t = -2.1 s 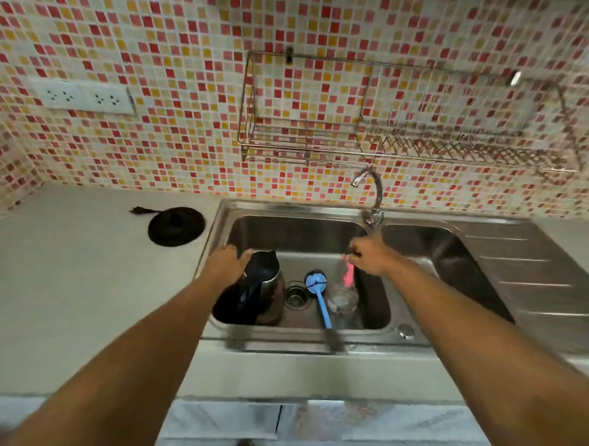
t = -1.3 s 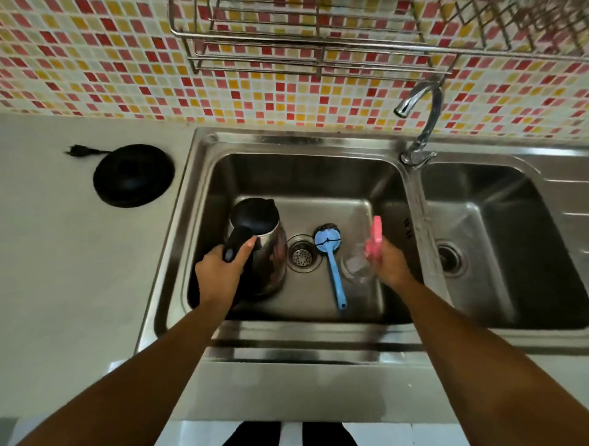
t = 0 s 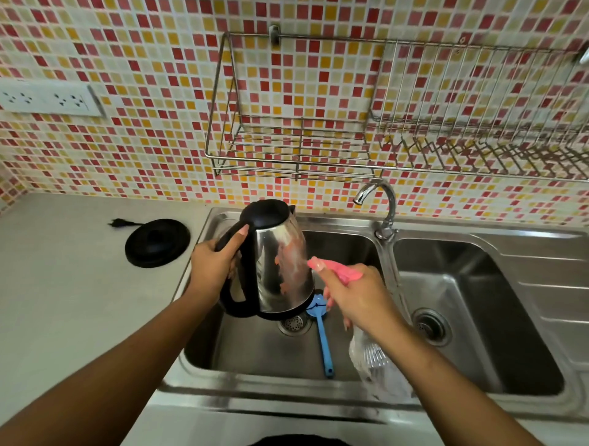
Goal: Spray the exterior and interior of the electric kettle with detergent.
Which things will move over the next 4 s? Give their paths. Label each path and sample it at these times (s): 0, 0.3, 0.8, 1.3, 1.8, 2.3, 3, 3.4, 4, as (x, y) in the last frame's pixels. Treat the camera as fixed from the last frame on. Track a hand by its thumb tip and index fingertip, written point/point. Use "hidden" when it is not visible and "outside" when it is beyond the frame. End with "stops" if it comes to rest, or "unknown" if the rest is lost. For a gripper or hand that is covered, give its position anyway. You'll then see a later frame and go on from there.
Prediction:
steel electric kettle with black lid and handle: (273, 260) (269, 259) (262, 248) (262, 251) (261, 250) (260, 248) (260, 249) (264, 262) (267, 298)
clear spray bottle with pink trigger: (375, 349) (372, 354) (380, 357) (382, 325) (388, 310) (366, 336) (382, 347) (374, 341) (364, 362)
left hand: (245, 230)/(238, 257) (242, 228)/(233, 255) (228, 219)/(220, 247) (224, 221)/(220, 245) (222, 220)/(220, 242) (230, 214)/(224, 238) (229, 217)/(226, 239) (241, 234)/(232, 262) (256, 293)/(250, 308)
right hand: (316, 260)/(320, 289) (310, 272)/(321, 306) (317, 276)/(318, 298) (322, 242)/(315, 238) (327, 227)/(321, 225) (293, 257)/(317, 289) (316, 271)/(313, 285) (322, 267)/(319, 275) (319, 288)/(324, 313)

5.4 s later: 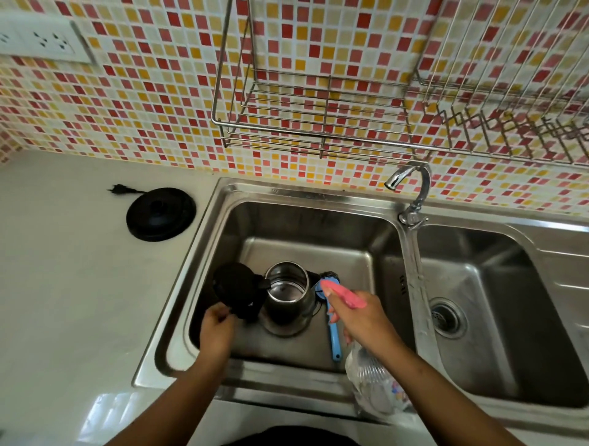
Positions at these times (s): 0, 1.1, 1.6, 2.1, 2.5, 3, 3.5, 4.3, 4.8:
steel electric kettle with black lid and handle: (283, 296) (288, 285) (288, 291) (287, 290) (287, 290) (288, 291) (287, 291) (279, 281) (281, 280)
clear spray bottle with pink trigger: (371, 371) (387, 327) (391, 340) (379, 349) (374, 355) (371, 359) (372, 360) (397, 338) (394, 338)
left hand: (239, 314)/(235, 307) (292, 305)/(299, 299) (288, 308)/(294, 306) (287, 304)/(292, 303) (285, 303)/(288, 303) (286, 304)/(290, 303) (285, 305)/(289, 301) (270, 309)/(271, 299) (271, 308)/(270, 296)
right hand: (327, 286)/(328, 312) (299, 286)/(318, 297) (300, 287)/(320, 298) (303, 284)/(321, 300) (302, 284)/(321, 301) (302, 287)/(320, 310) (305, 286)/(326, 310) (317, 260)/(311, 264) (316, 257)/(310, 266)

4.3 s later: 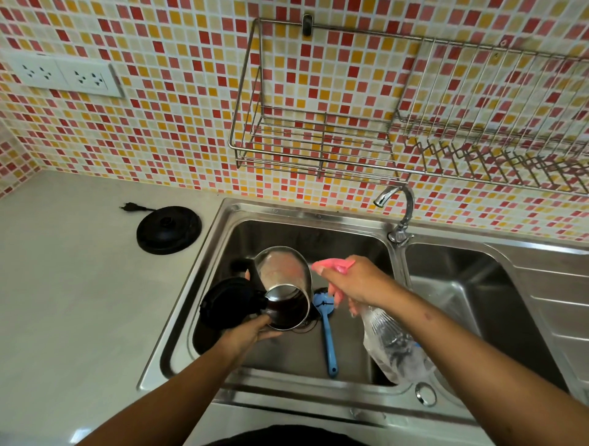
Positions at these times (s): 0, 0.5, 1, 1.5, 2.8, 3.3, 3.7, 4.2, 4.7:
steel electric kettle with black lid and handle: (281, 287) (282, 287) (282, 287) (285, 284) (279, 278) (279, 278) (279, 280) (274, 275) (274, 313)
clear spray bottle with pink trigger: (387, 333) (385, 332) (374, 319) (383, 319) (385, 314) (382, 322) (381, 317) (383, 327) (353, 319)
left hand: (271, 317)/(272, 308) (272, 316)/(270, 306) (273, 317)/(271, 307) (271, 313)/(274, 305) (258, 308)/(256, 306) (258, 309)/(259, 306) (252, 310)/(261, 306) (263, 296)/(271, 293) (269, 318)/(268, 314)
right hand: (316, 264)/(311, 270) (316, 261)/(310, 271) (308, 251)/(308, 263) (323, 251)/(316, 251) (316, 248)/(312, 249) (305, 256)/(300, 256) (323, 249)/(316, 246) (336, 260)/(332, 255) (346, 316)/(355, 297)

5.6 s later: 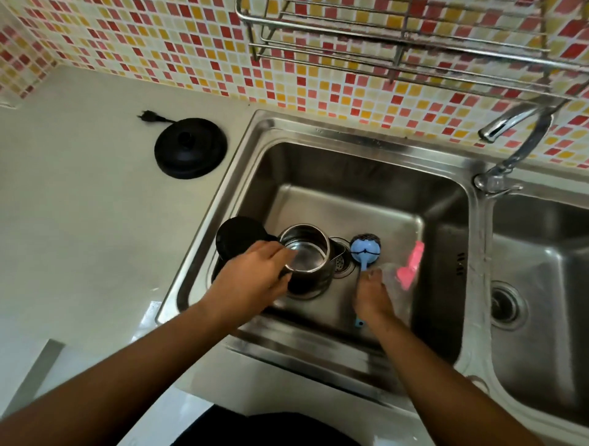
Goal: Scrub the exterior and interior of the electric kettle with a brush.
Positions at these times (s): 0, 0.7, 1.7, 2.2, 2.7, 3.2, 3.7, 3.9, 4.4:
steel electric kettle with black lid and handle: (303, 260) (299, 258) (294, 255) (290, 250) (291, 243) (289, 241) (293, 252) (292, 255) (296, 261)
blue scrubbing brush: (364, 268) (364, 264) (330, 249) (324, 249) (335, 260) (334, 278) (335, 265) (325, 240) (340, 245)
left hand: (291, 277)/(297, 250) (270, 261)/(269, 231) (277, 247)/(269, 248) (275, 252)/(263, 258) (278, 242)/(269, 251) (273, 241)/(266, 252) (268, 261)/(263, 234) (262, 264)/(265, 230) (257, 269)/(281, 227)
right hand: (359, 287)/(361, 273) (360, 281)/(364, 266) (337, 269)/(338, 252) (324, 271)/(331, 247) (334, 283)/(340, 262) (333, 294)/(335, 278) (335, 275)/(334, 262) (334, 255)/(333, 243) (342, 256)/(337, 251)

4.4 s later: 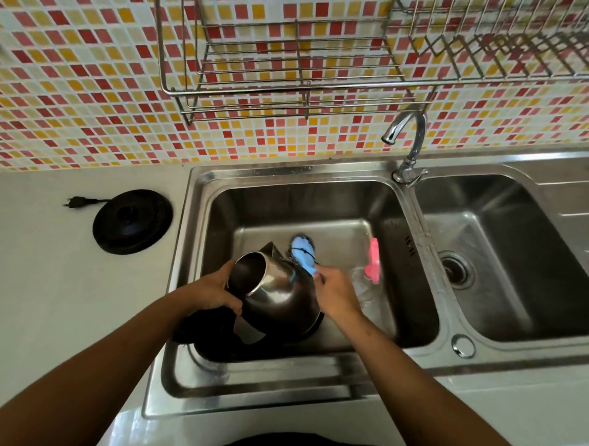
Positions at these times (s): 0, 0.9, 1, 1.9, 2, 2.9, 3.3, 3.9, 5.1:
steel electric kettle with black lid and handle: (274, 293) (266, 277) (266, 279) (276, 314) (280, 313) (282, 312) (281, 316) (279, 306) (269, 302)
blue scrubbing brush: (309, 264) (304, 271) (316, 281) (298, 298) (312, 278) (306, 261) (288, 283) (319, 276) (278, 290)
left hand: (240, 315)/(250, 267) (244, 302)/(242, 242) (244, 300)/(245, 240) (213, 322)/(233, 291) (221, 317)/(241, 290) (233, 307)/(248, 287) (230, 308)/(244, 294) (218, 325)/(231, 299) (256, 321)/(246, 296)
right hand: (314, 272)/(308, 270) (316, 279)/(309, 275) (322, 285)/(315, 287) (319, 300)/(305, 285) (325, 284)/(314, 274) (314, 266)/(310, 261) (309, 285)/(298, 274) (331, 287)/(325, 275) (283, 293)/(272, 286)

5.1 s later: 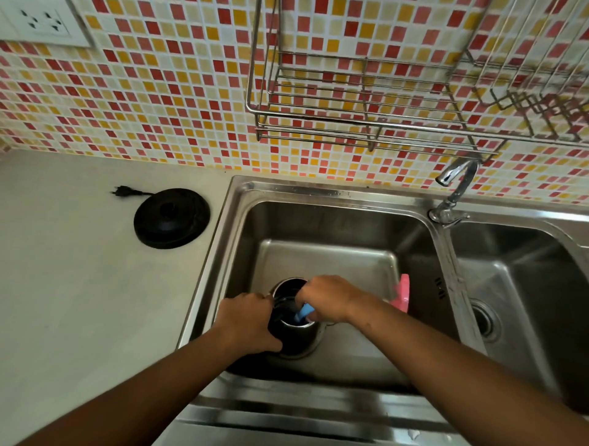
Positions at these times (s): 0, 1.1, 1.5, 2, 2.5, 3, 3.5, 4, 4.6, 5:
blue scrubbing brush: (304, 311) (293, 307) (304, 303) (317, 296) (313, 303) (316, 292) (305, 295) (313, 299) (317, 285) (316, 300)
left hand: (280, 340)/(271, 311) (275, 329)/(269, 309) (276, 329)/(271, 308) (278, 320)/(279, 299) (278, 319)/(280, 298) (276, 319)/(274, 300) stops
right hand: (309, 315)/(298, 305) (294, 305)/(289, 296) (305, 300)/(303, 298) (320, 278)/(334, 287) (323, 291)/(331, 295) (328, 287)/(334, 307) (323, 302)/(308, 310) (325, 296)/(327, 309) (322, 261)/(322, 258) (305, 289)/(309, 283)

